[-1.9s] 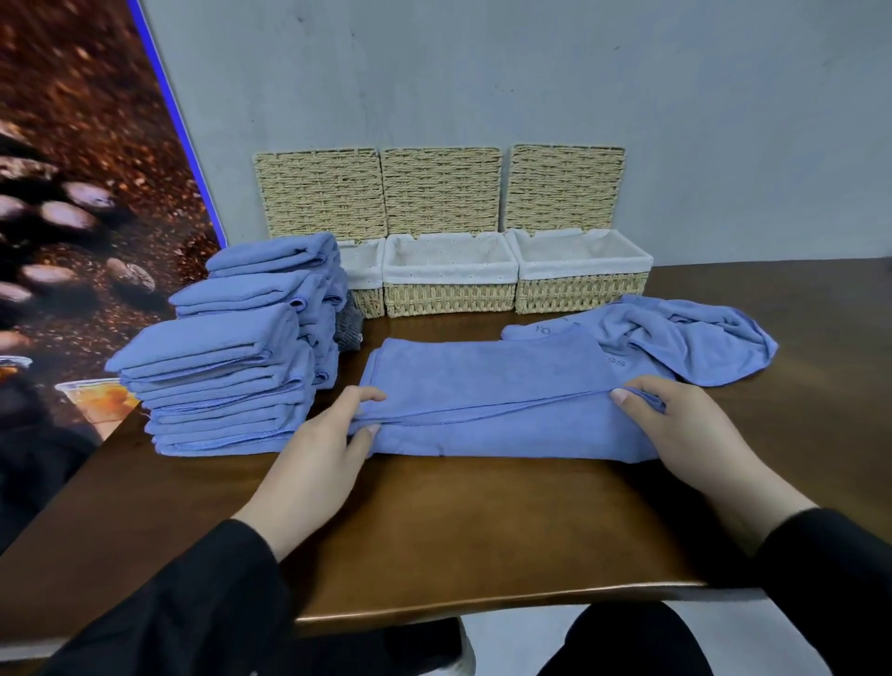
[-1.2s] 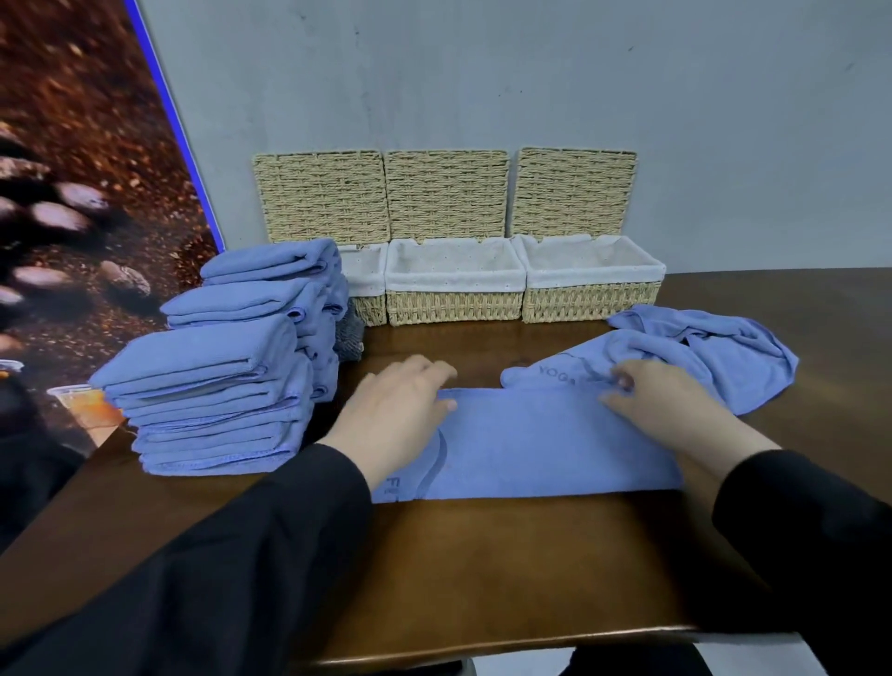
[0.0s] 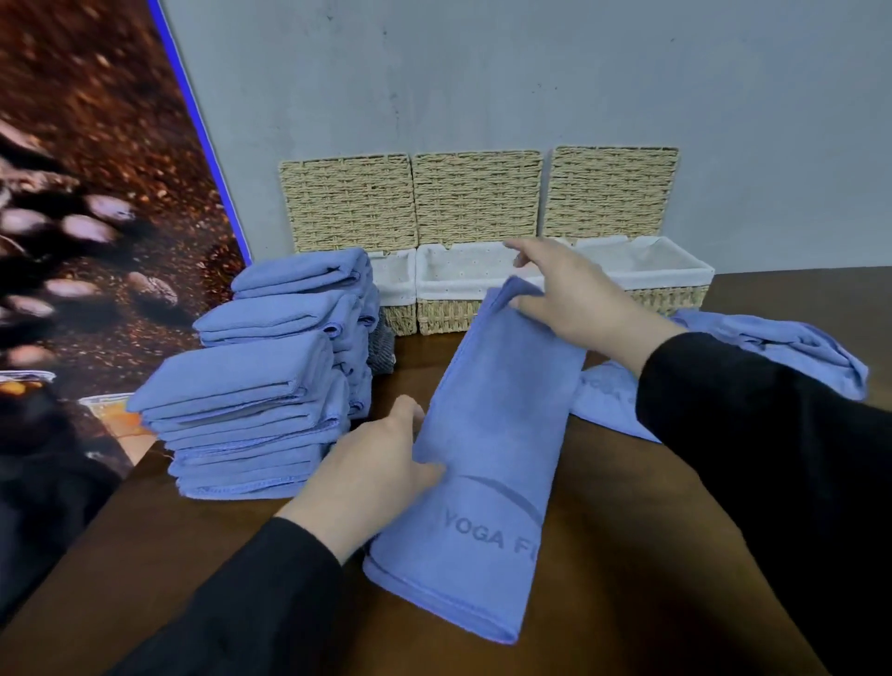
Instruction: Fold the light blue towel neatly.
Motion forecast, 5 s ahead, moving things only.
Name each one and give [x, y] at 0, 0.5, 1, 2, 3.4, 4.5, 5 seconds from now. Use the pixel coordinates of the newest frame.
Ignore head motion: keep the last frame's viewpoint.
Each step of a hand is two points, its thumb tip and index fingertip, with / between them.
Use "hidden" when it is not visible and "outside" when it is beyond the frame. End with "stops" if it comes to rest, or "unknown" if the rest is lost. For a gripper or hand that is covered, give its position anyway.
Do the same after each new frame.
light blue towel: [491, 439] [494, 450] [508, 435] [500, 424] [502, 436] stops
left hand: [440, 462]/[422, 427] [496, 471]/[505, 437] [487, 462]/[489, 452] [497, 573]/[497, 490] [488, 436]/[491, 401] [464, 441]/[461, 452] [458, 415]/[472, 394]
right hand: [517, 296]/[503, 249] [503, 405]/[502, 397] [517, 382]/[512, 375] [552, 498]/[541, 490] [516, 417]/[501, 394] [545, 462]/[549, 444] [559, 418]/[535, 401]

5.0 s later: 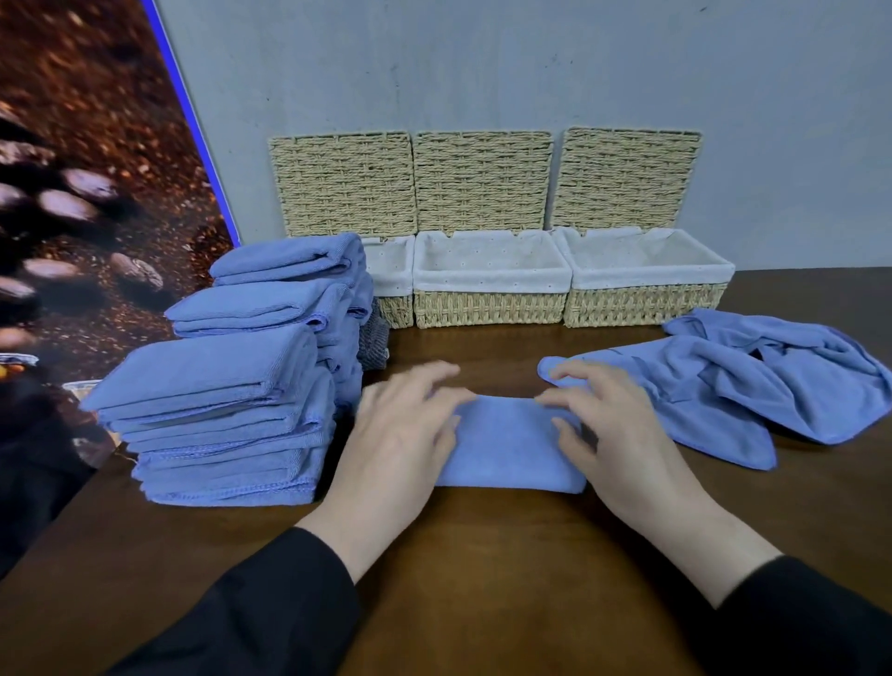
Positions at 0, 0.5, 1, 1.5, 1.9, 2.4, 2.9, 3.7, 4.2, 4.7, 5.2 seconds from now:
light blue towel: [505, 443] [509, 445] [523, 407] [272, 258] [262, 275] [224, 273] stops
light blue towel: [739, 376] [739, 376] [739, 376] [739, 376] [739, 376] [739, 376] [773, 361] [678, 354] [685, 384] [605, 450] [550, 349]
left hand: [454, 420]/[470, 397] [501, 481]/[489, 405] [479, 384]/[445, 328] [165, 204]/[180, 193] [208, 261]/[206, 253] [363, 210]/[380, 209] [582, 414]/[578, 359] [466, 320]/[479, 341] [343, 259]/[365, 259] [309, 164]/[325, 172] [423, 140]/[438, 146]
right hand: [564, 425]/[539, 406] [526, 487]/[514, 421] [567, 366]/[558, 365] [292, 235]/[326, 184] [266, 257]/[288, 236] [431, 330]/[430, 325] [620, 389]/[618, 398] [670, 362]/[654, 350] [693, 266]/[651, 275] [841, 96]/[823, 187] [669, 183]/[663, 180]

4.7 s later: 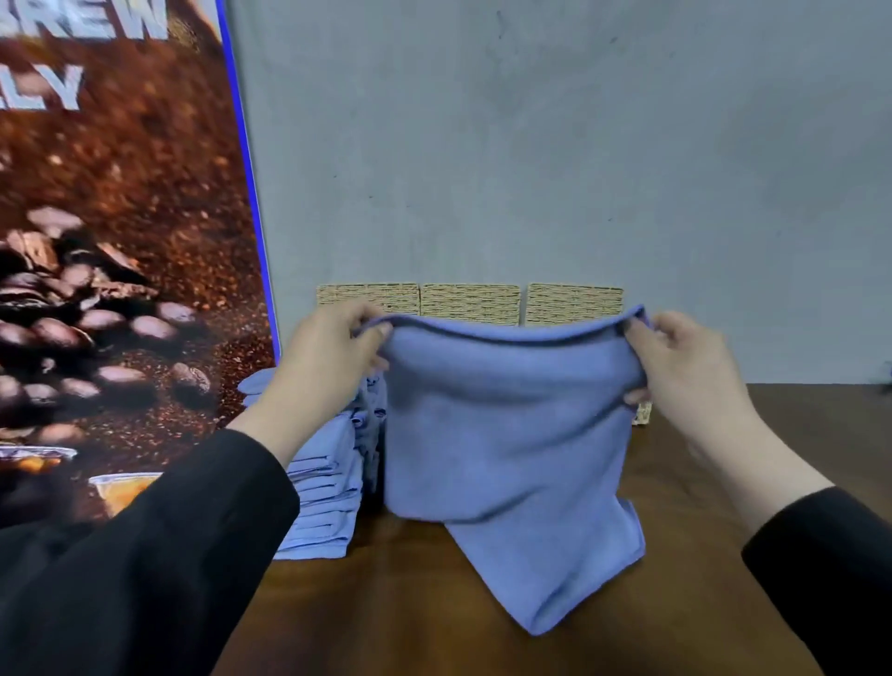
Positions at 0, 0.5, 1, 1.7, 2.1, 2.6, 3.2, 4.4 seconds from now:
light blue towel: [513, 453] [514, 429] [513, 448] [524, 392] [502, 413] [500, 414] [496, 415] [535, 450]
left hand: [381, 330]/[389, 334] [433, 302]/[442, 304] [450, 484]/[467, 467] [452, 357]/[458, 348] [469, 475]/[480, 460] [471, 451]/[468, 457] [510, 494]/[500, 463] [419, 408]/[406, 449]
right hand: [628, 313]/[628, 351] [587, 331]/[587, 327] [510, 508]/[528, 505] [557, 364]/[553, 378] [509, 475]/[511, 463] [545, 449]/[561, 470] [520, 467]/[519, 475] [620, 445]/[632, 469]

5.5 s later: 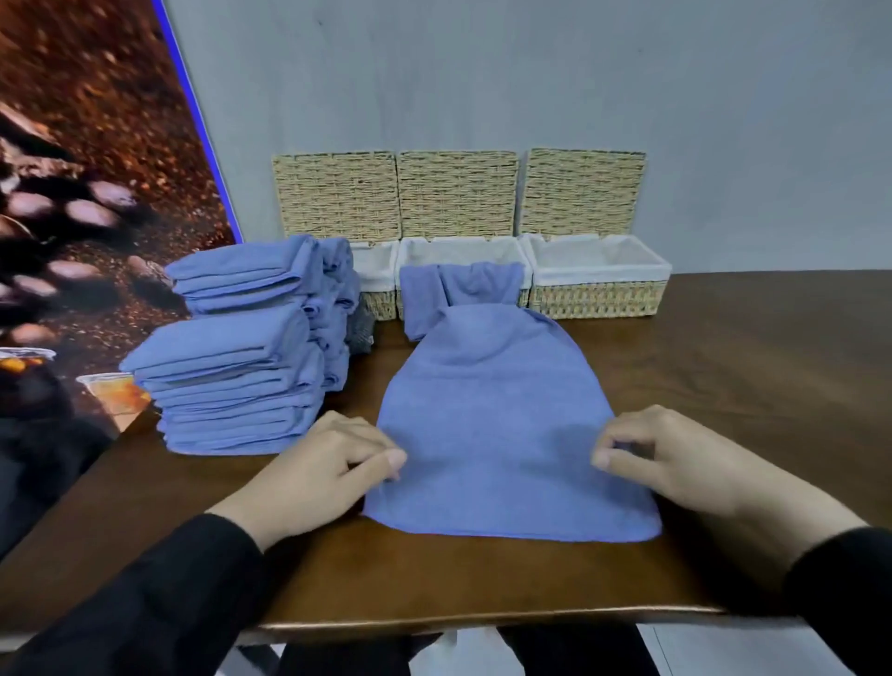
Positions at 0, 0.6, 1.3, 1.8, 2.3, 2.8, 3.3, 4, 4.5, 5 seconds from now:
light blue towel: [499, 411] [498, 407] [504, 384] [498, 381] [493, 390] [501, 387] [506, 389] [509, 416] [493, 360] [492, 420]
left hand: [402, 445]/[401, 481] [451, 336]/[443, 305] [448, 328]/[442, 307] [446, 325]/[444, 309] [481, 348]/[487, 350] [496, 362]/[494, 352] [432, 328]/[447, 325] [406, 341]/[401, 358] [387, 228]/[401, 199] [397, 421]/[412, 409]
right hand: [589, 454]/[604, 472] [531, 342]/[534, 351] [515, 261]/[517, 275] [516, 263]/[521, 276] [527, 359]/[512, 339] [516, 337]/[521, 359] [603, 311]/[577, 308] [646, 344]/[654, 365] [629, 251]/[595, 247] [573, 420]/[564, 422]

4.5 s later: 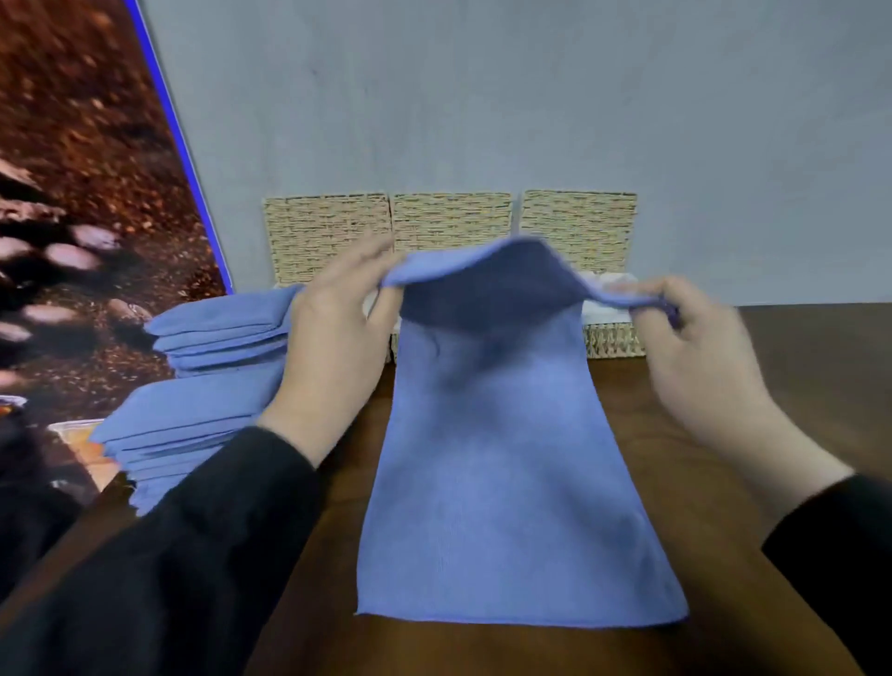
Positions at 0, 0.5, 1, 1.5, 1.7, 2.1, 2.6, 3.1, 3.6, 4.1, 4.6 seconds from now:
light blue towel: [502, 425] [498, 482] [499, 487] [502, 503] [506, 505] [519, 506] [527, 500] [529, 493] [524, 460] [531, 466] [529, 451]
left hand: [385, 285]/[400, 254] [396, 485]/[412, 469] [397, 542]/[398, 552] [389, 616]/[363, 611] [397, 568]/[366, 591] [502, 529]/[489, 473] [519, 472]/[495, 426] [518, 453]/[503, 413] [529, 540]/[531, 505] [503, 552]/[498, 533] [391, 483]/[400, 483]
right hand: [640, 308]/[607, 305] [585, 480]/[575, 483] [617, 544]/[619, 554] [625, 652]/[634, 623] [614, 629]/[635, 633] [581, 476]/[579, 487] [566, 471]/[554, 427] [559, 444]/[555, 407] [552, 498]/[553, 496] [570, 534]/[566, 529] [693, 481]/[674, 477]

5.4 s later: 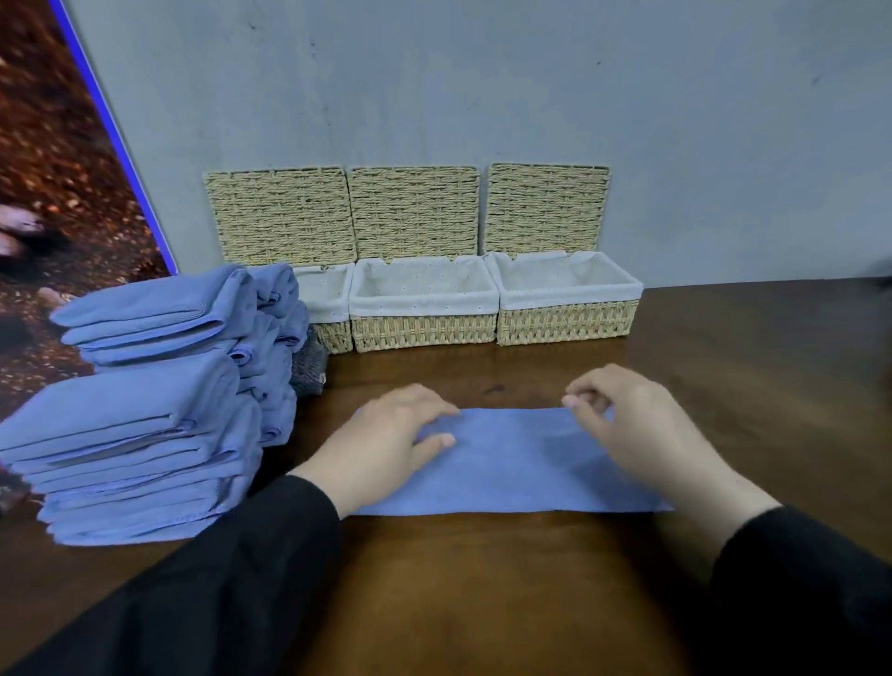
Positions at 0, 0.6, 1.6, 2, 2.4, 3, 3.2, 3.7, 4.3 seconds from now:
light blue towel: [509, 460] [472, 434] [447, 452] [447, 411] [459, 463] [451, 445] stops
left hand: [447, 433]/[456, 406] [446, 427]/[433, 425] [420, 464]/[427, 438] [397, 426]/[425, 450] [413, 460]/[432, 454] [407, 397]/[416, 380] [427, 447]/[433, 408] [419, 454]/[432, 424] [399, 445]/[406, 454]
right hand: [570, 402]/[570, 402] [502, 428]/[520, 452] [498, 534]/[467, 485] [493, 425]/[502, 452] [508, 435]/[485, 447] [490, 367]/[487, 357] [458, 451]/[441, 410] [491, 527]/[460, 459] [482, 451]/[486, 437]

